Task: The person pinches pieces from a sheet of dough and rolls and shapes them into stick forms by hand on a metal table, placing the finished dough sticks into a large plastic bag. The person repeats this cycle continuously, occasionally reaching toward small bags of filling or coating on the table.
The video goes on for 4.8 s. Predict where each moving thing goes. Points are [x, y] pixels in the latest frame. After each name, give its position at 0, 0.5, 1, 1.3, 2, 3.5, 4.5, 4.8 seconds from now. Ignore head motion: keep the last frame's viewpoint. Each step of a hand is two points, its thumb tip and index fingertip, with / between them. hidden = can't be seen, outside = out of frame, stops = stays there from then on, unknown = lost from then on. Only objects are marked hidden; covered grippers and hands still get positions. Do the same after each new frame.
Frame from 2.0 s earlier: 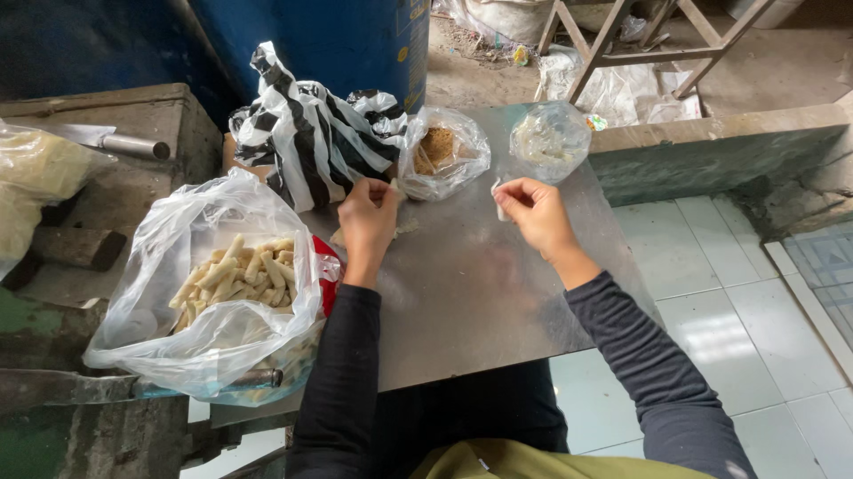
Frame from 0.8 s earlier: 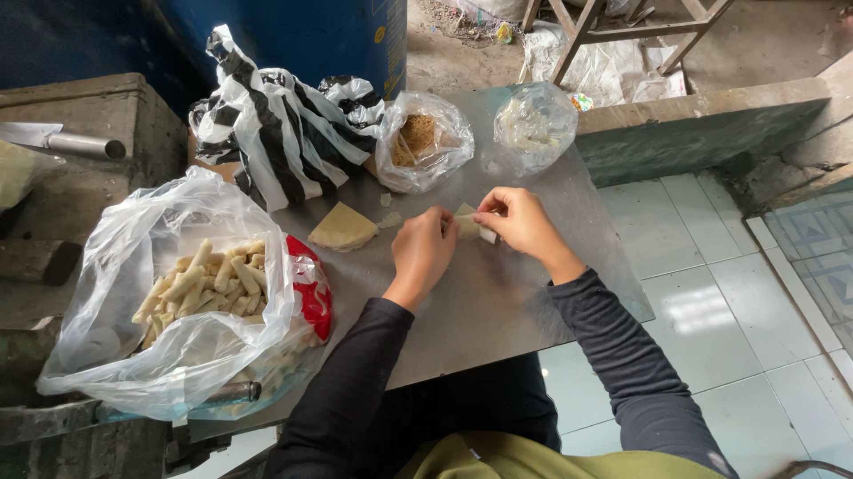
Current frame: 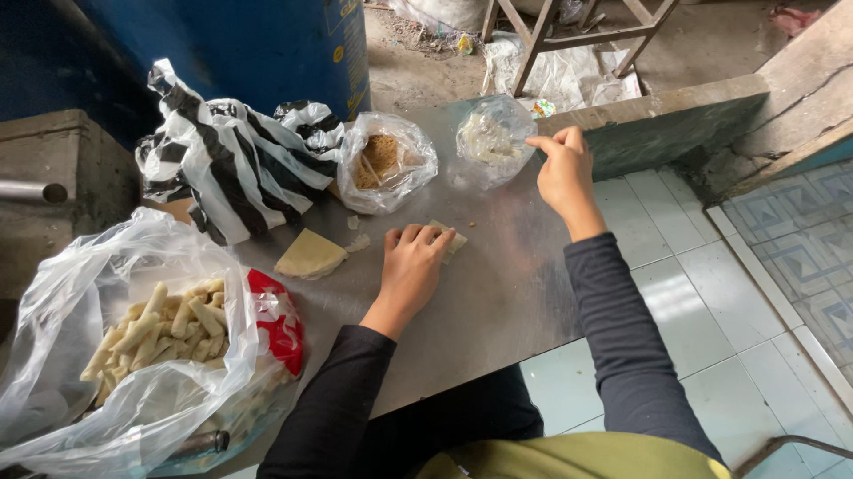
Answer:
small clear plastic spoon: [397, 173] [397, 173] [397, 173] [397, 173] [397, 173] [374, 157] [436, 161] [463, 223]
left hand: [433, 254]/[451, 232] [435, 257]/[448, 243] [430, 259]/[441, 243] [436, 275]/[443, 245] [447, 277]/[447, 246] [427, 249]/[417, 243] [428, 252]/[420, 249] [430, 245]/[420, 237]
right hand: [545, 157]/[526, 143] [529, 166]/[511, 156] [524, 155]/[521, 155] [529, 171]/[523, 138] [467, 231]/[446, 216] [374, 151]/[362, 133] [470, 134]/[470, 119] [495, 200]/[494, 186]

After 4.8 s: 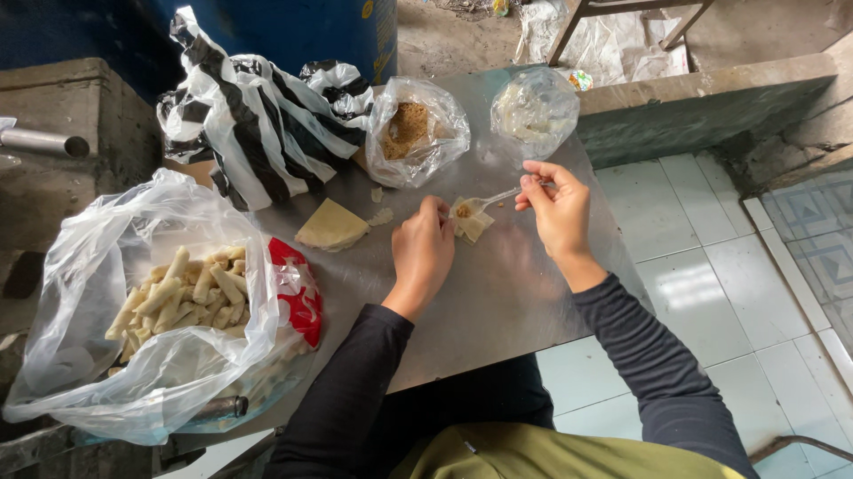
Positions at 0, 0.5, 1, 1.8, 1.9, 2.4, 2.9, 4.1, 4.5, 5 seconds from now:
thin pale dough wrapper: [471, 220] [467, 220] [469, 221] [466, 218] [469, 217] [468, 215] [460, 215] [454, 182] [448, 189] [469, 171]
small clear plastic spoon: [489, 201] [491, 217] [434, 135] [434, 135] [434, 135] [434, 135] [434, 135] [434, 135] [434, 135] hidden
left hand: [452, 221]/[443, 212] [438, 214]/[440, 202] [458, 220]/[453, 207] [457, 230]/[460, 228] [459, 232]/[462, 225] [452, 222]/[460, 217] [455, 209]/[450, 208] [449, 174]/[435, 170] [438, 182]/[435, 183] [383, 199]/[377, 186]
right hand: [525, 178]/[524, 163] [524, 221]/[521, 217] [464, 144]/[470, 99] [482, 211]/[482, 200] [479, 212]/[483, 198] [477, 232]/[471, 218] [465, 208]/[468, 200] [458, 175]/[464, 170] [478, 194]/[459, 186] [466, 169]/[470, 158]

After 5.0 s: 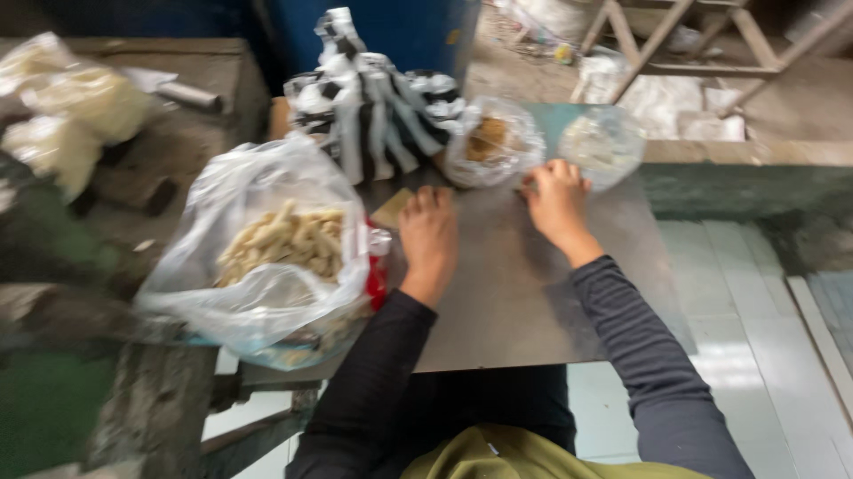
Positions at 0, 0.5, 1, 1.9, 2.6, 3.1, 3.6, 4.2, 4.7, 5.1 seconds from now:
thin pale dough wrapper: [524, 194] [348, 191] hidden hidden hidden hidden hidden hidden hidden hidden
thin pale dough wrapper: hidden hidden hidden [471, 208] [477, 224] [490, 214] [531, 212] [451, 210] [481, 225] [515, 221]
thin pale dough wrapper: hidden hidden hidden hidden hidden hidden hidden [542, 186] [529, 220] [529, 220]
left hand: [443, 205]/[439, 192] [424, 173]/[420, 167] [414, 192]/[416, 186] [468, 211]/[473, 199] [464, 209]/[470, 205] [475, 222]/[474, 211] [487, 230]/[470, 209] [456, 214]/[460, 212] [481, 232]/[485, 223] [501, 219]/[496, 213]
right hand: [522, 191]/[528, 182] [352, 195]/[338, 188] [438, 203]/[430, 179] [486, 197]/[497, 184] [492, 237]/[486, 221] [521, 205]/[517, 206] [555, 192]/[542, 185] [533, 209]/[529, 204] [531, 213]/[529, 198] [524, 211]/[526, 205]

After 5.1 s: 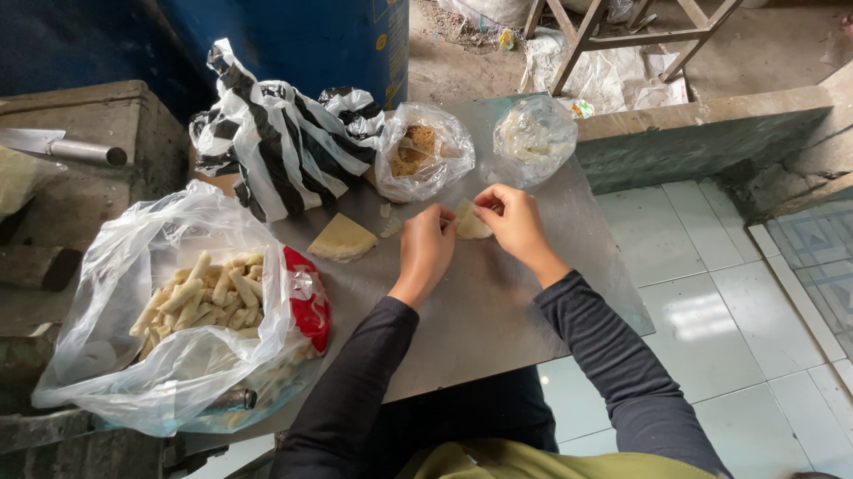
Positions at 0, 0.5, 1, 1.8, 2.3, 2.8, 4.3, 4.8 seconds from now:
left hand: [454, 222]/[449, 216] [455, 211]/[454, 214] [450, 228]/[446, 222] [455, 229]/[448, 229] [463, 261]/[466, 234] [467, 263]/[465, 235] [467, 260]/[467, 233] [450, 236]/[441, 230]
right hand: [477, 209]/[479, 203] [482, 200]/[480, 189] [473, 216]/[477, 207] [568, 160]/[554, 147] [558, 193]/[537, 171] [496, 222]/[474, 207] [498, 219]/[481, 207] [440, 162]/[433, 148]

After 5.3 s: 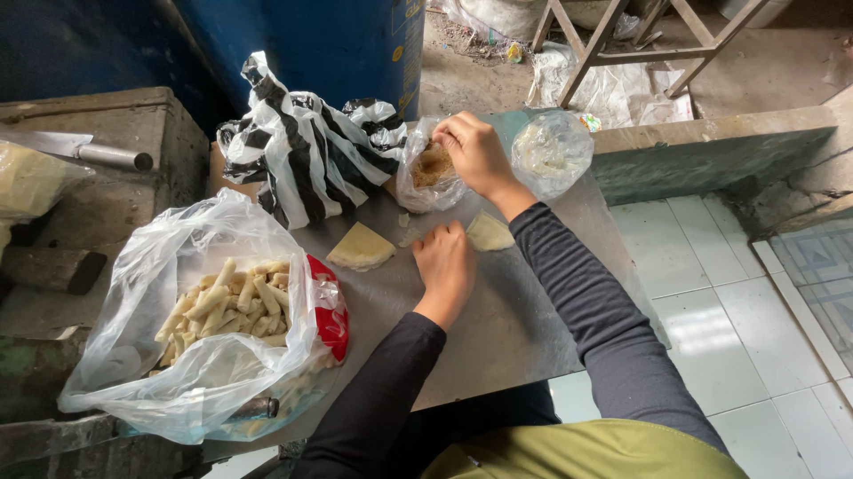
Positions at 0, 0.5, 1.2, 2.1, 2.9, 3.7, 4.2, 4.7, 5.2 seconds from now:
thin pale dough wrapper: [489, 233] [489, 233] [487, 233] [490, 234] [481, 230] [477, 226] [478, 217] [475, 222] [472, 213]
small clear plastic spoon: [433, 150] [460, 153] [501, 227] [455, 170] [455, 170] hidden hidden hidden hidden
left hand: [458, 246]/[457, 241] [458, 243]/[456, 241] [460, 236]/[457, 236] [478, 238]/[475, 236] [479, 250]/[476, 251] [469, 224]/[464, 217] [470, 227]/[469, 224] [470, 227]/[468, 225] [461, 197]/[458, 196]
right hand: [436, 135]/[438, 134] [489, 125]/[481, 130] [533, 225]/[527, 221] [504, 186]/[503, 168] [491, 240]/[493, 225] [483, 229]/[486, 215] [484, 220]/[487, 217] [484, 233]/[488, 223] [481, 214]/[479, 212]

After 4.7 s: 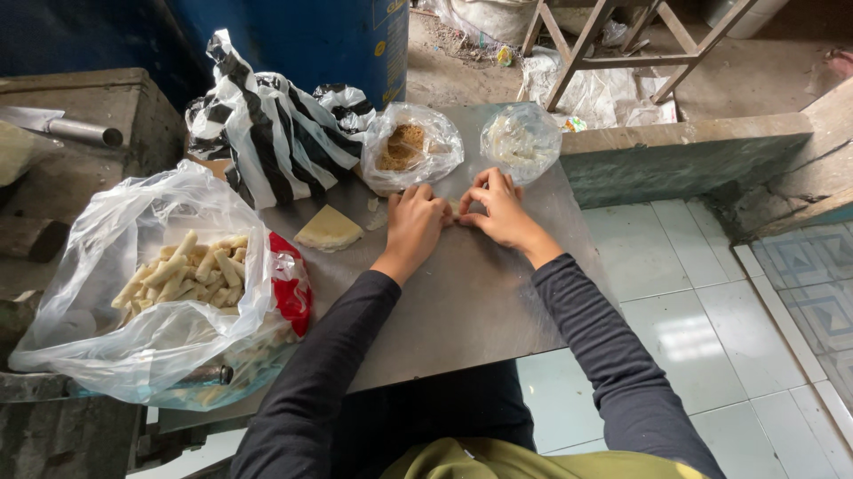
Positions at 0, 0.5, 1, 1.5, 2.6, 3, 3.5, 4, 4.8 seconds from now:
thin pale dough wrapper: [453, 216] [450, 207] [453, 193] [470, 171] hidden hidden hidden hidden hidden
stack of triangular dough wrappers: [328, 230] [328, 230] [328, 230] [328, 230] [351, 192] [391, 228] [530, 209] [482, 205] [513, 303]
left hand: [447, 219]/[446, 218] [440, 190]/[437, 190] [437, 203]/[446, 191] [428, 221]/[423, 223] [351, 189]/[335, 179] [377, 197]/[370, 190] [317, 175]/[308, 168] [329, 193]/[322, 186] [447, 217]/[443, 201]
right hand: [462, 226]/[466, 217] [459, 207]/[457, 205] [469, 195]/[455, 178] [473, 175]/[471, 170] [406, 211]/[398, 203] [393, 227]/[387, 205] [540, 188]/[546, 188] [487, 198]/[488, 192] [537, 295]/[537, 284]

